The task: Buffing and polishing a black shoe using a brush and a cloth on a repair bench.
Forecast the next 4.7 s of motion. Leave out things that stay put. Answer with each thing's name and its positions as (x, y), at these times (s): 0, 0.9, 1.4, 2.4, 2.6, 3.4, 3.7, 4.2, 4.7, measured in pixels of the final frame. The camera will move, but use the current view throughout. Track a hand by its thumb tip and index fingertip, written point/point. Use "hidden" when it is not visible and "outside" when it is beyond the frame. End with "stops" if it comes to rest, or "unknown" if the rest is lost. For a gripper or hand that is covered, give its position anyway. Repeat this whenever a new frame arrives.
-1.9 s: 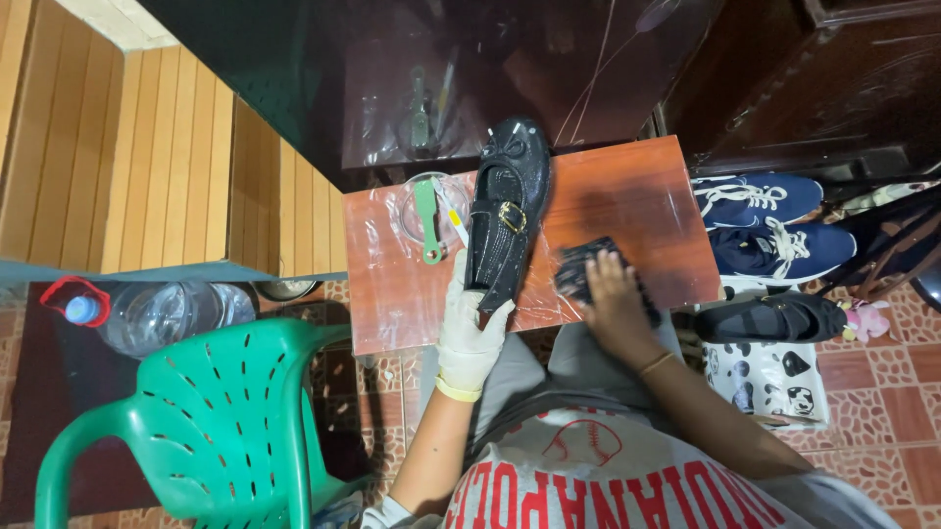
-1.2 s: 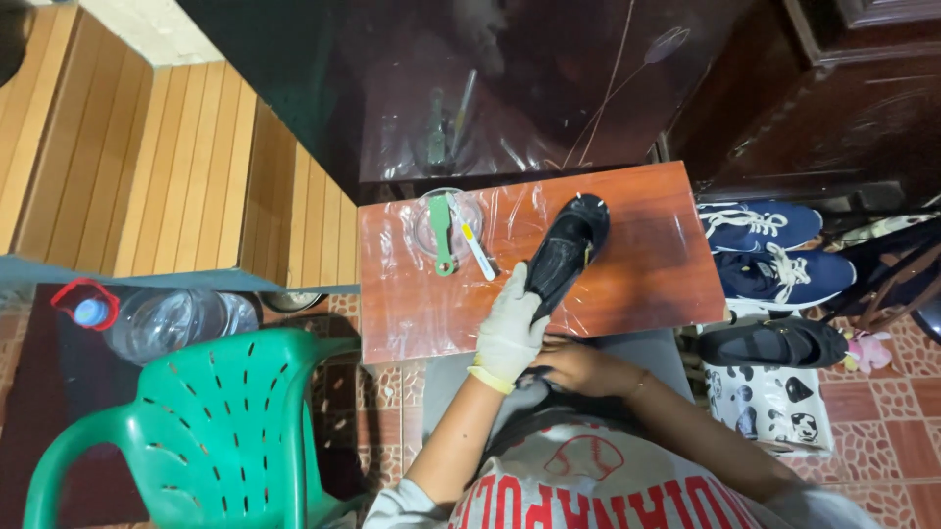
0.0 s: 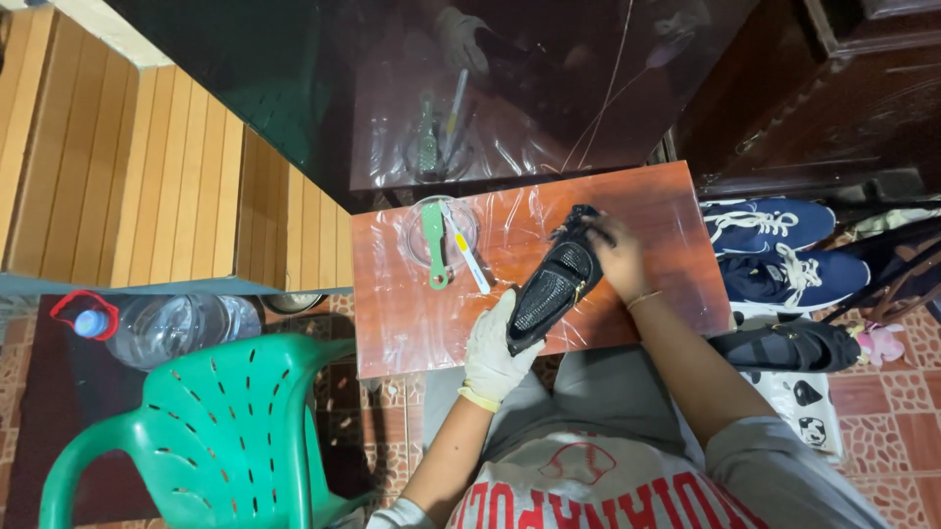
black buckle-strap shoe: (556, 285) (555, 285) (552, 285) (556, 285) (558, 283) (570, 280) (585, 284) (569, 301) (579, 285)
dark floral cloth: (579, 226) (592, 234) (578, 231) (580, 218) (601, 223) (646, 290) (611, 211) (620, 248) (623, 229)
left hand: (546, 344)/(510, 289) (545, 346)/(509, 290) (546, 345)/(508, 290) (545, 346)/(509, 293) (546, 347)/(511, 293) (554, 345)/(524, 283) (542, 333)/(556, 304) stops
right hand: (590, 229)/(586, 220) (598, 223)/(596, 225) (566, 244)/(576, 232) (579, 210)/(583, 206) (610, 214)/(602, 209) (652, 276)/(651, 269) (612, 222)/(613, 224) (567, 277)/(565, 266) (637, 206)/(625, 205)

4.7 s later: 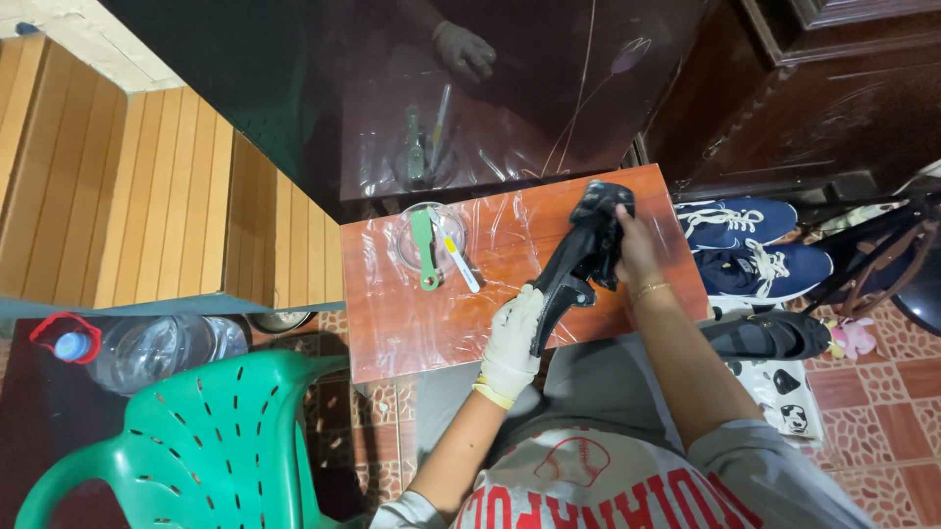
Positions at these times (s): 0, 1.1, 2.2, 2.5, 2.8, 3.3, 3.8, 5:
black buckle-strap shoe: (566, 275) (588, 296) (569, 308) (571, 311) (595, 315) (604, 323) (609, 333) (572, 331)
dark floral cloth: (604, 225) (687, 248) (622, 243) (635, 249) (733, 239) (798, 228) (797, 176) (600, 262)
left hand: (536, 323)/(540, 293) (556, 352)/(553, 295) (510, 345)/(548, 331) (510, 344)/(558, 333) (531, 355)/(563, 340) (541, 362)/(577, 318) (551, 368)/(571, 320) (565, 360)/(557, 311)
right hand: (617, 202)/(605, 203) (688, 236)/(680, 207) (601, 266)/(615, 221) (640, 252)/(642, 219) (775, 222)/(747, 210) (858, 237)/(835, 204) (849, 164)/(833, 136) (599, 263)/(611, 240)

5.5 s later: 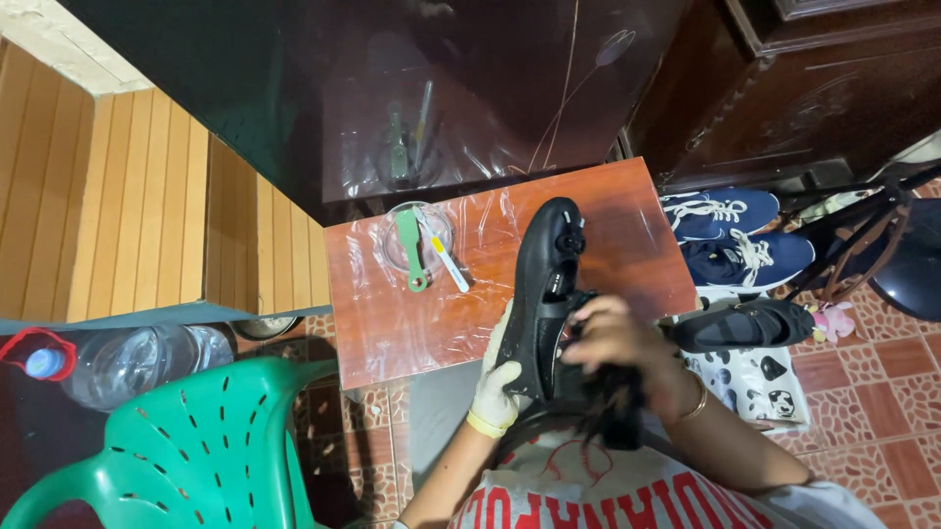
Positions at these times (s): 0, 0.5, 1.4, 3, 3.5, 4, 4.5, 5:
black buckle-strap shoe: (543, 298) (566, 305) (572, 305) (554, 301) (553, 290) (550, 295) (565, 256) (560, 280)
dark floral cloth: (613, 400) (622, 317) (641, 318) (562, 251) (588, 237) (562, 244) (532, 297) (545, 281)
left hand: (518, 363)/(514, 303) (545, 383)/(526, 323) (557, 384)/(535, 326) (560, 362)/(518, 302) (556, 357)/(504, 295) (548, 355)/(516, 294) (545, 346)/(522, 302) (548, 350)/(519, 289)
right hand: (582, 355)/(566, 356) (619, 274)/(621, 271) (631, 271)/(630, 260) (569, 289)/(555, 252) (581, 263)/(574, 234) (564, 275)/(559, 243) (555, 316)/(523, 274) (540, 287)/(547, 249)

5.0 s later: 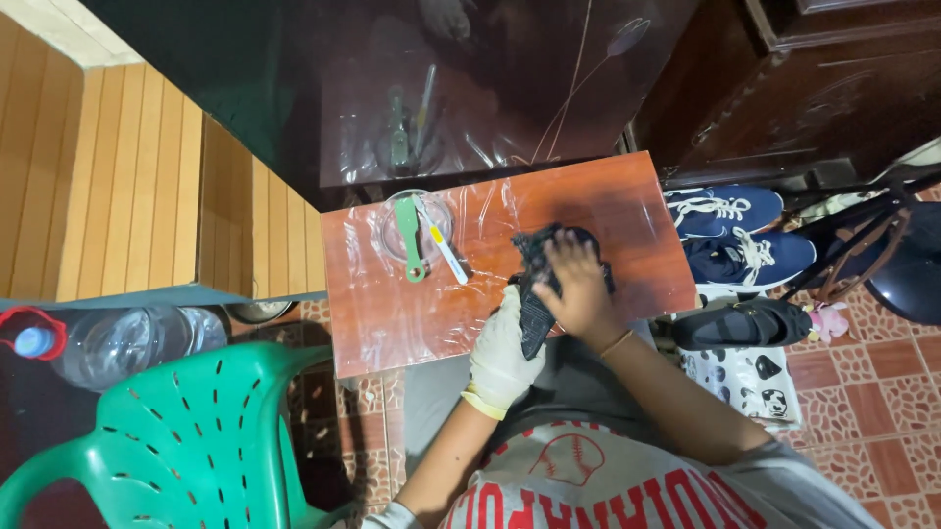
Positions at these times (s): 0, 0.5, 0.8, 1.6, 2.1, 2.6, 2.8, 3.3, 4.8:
dark floral cloth: (541, 279) (583, 229) (564, 240) (567, 244) (555, 230) (546, 307) (539, 311) hidden (563, 292)
left hand: (542, 349)/(514, 287) (540, 348)/(510, 288) (542, 348)/(512, 288) (539, 342)/(511, 291) (538, 338)/(510, 289) (547, 344)/(516, 290) (553, 351)/(498, 293) (526, 332)/(522, 293) (552, 345)/(551, 313)
right hand: (536, 284)/(544, 246) (574, 239)/(582, 214) (565, 252)/(556, 237) (573, 270)/(553, 254) (566, 244)/(553, 230) (533, 299)/(518, 295) (542, 297)/(524, 292) (579, 258)/(561, 236) (556, 289)/(547, 281)

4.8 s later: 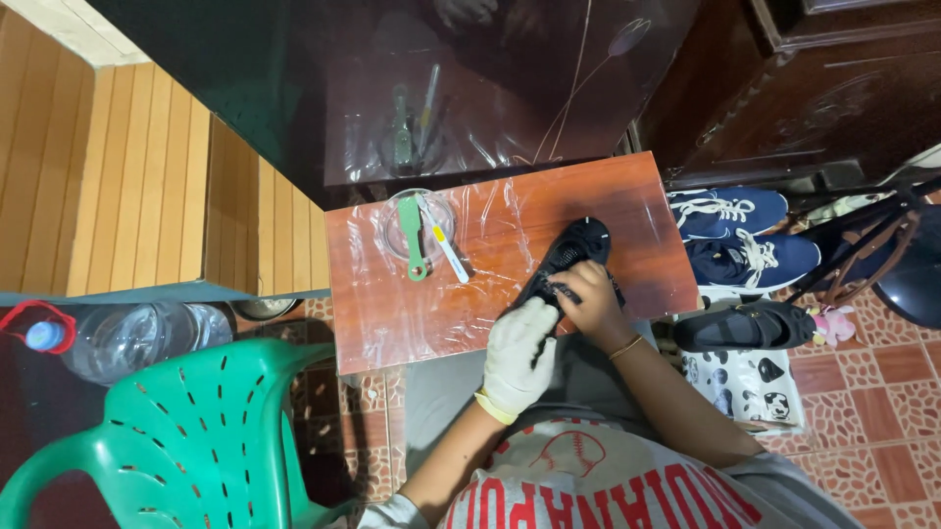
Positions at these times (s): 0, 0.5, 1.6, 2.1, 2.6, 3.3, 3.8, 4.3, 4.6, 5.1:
black buckle-strap shoe: (560, 267) (563, 278) (551, 279) (548, 275) (541, 273) (547, 271) (546, 271) (541, 270) (540, 273) (547, 266)
dark floral cloth: (566, 291) (638, 248) (572, 222) (612, 233) (588, 253) (598, 251) (586, 255) (608, 248) (628, 249) (522, 314)
left hand: (554, 343)/(554, 311) (534, 328)/(535, 301) (525, 320)/(526, 294) (529, 322)/(513, 293) (531, 325)/(504, 291) stops
right hand: (558, 288)/(550, 280) (655, 223)/(651, 208) (573, 222)/(568, 213) (607, 243)/(627, 226) (585, 239)/(584, 223) (604, 235)/(597, 229) (593, 239)/(597, 218) (622, 241)/(622, 230) (649, 235)/(656, 219) (516, 314)/(529, 308)

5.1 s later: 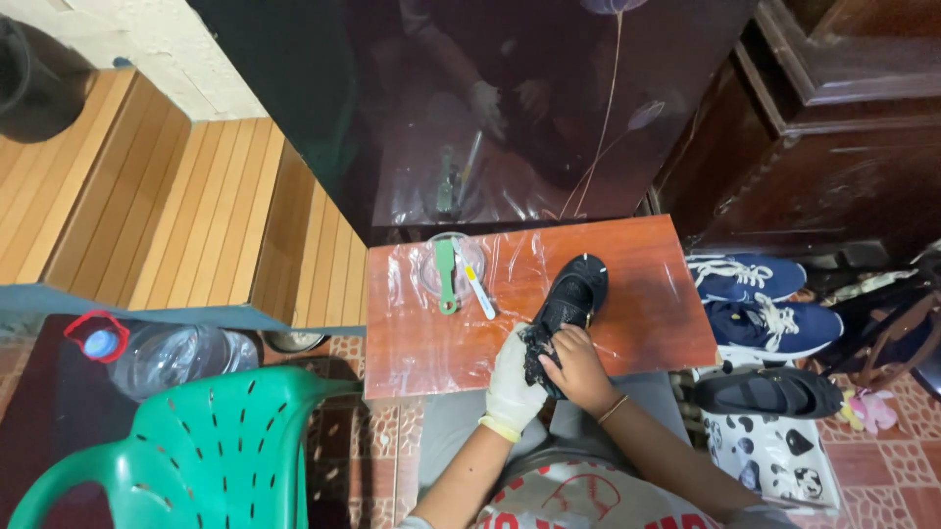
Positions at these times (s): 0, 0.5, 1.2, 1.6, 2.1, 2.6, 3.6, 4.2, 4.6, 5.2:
black buckle-strap shoe: (568, 309) (569, 319) (588, 308) (572, 282) (583, 251) (560, 281) (564, 285) (575, 315) (577, 299) (587, 307)
dark floral cloth: (541, 357) (564, 367) (563, 385) (667, 367) (576, 323) (630, 370) (642, 370) (645, 384) (600, 417) (726, 366)
left hand: (553, 367)/(528, 326) (552, 339)/(550, 322) (551, 288)/(555, 280) (557, 266)/(552, 250) (573, 283)/(547, 255) (567, 295)/(538, 276) (548, 298)/(530, 274) (540, 310)/(590, 296) (544, 293)/(593, 302) (568, 330)/(603, 316)
right hand: (536, 356)/(549, 353) (565, 347)/(565, 346) (566, 394)/(556, 373) (671, 379)/(667, 367) (587, 343)/(563, 312) (645, 377)/(617, 365) (656, 361)/(635, 349) (674, 409)/(646, 394) (606, 438)/(583, 413) (795, 383)/(807, 352)

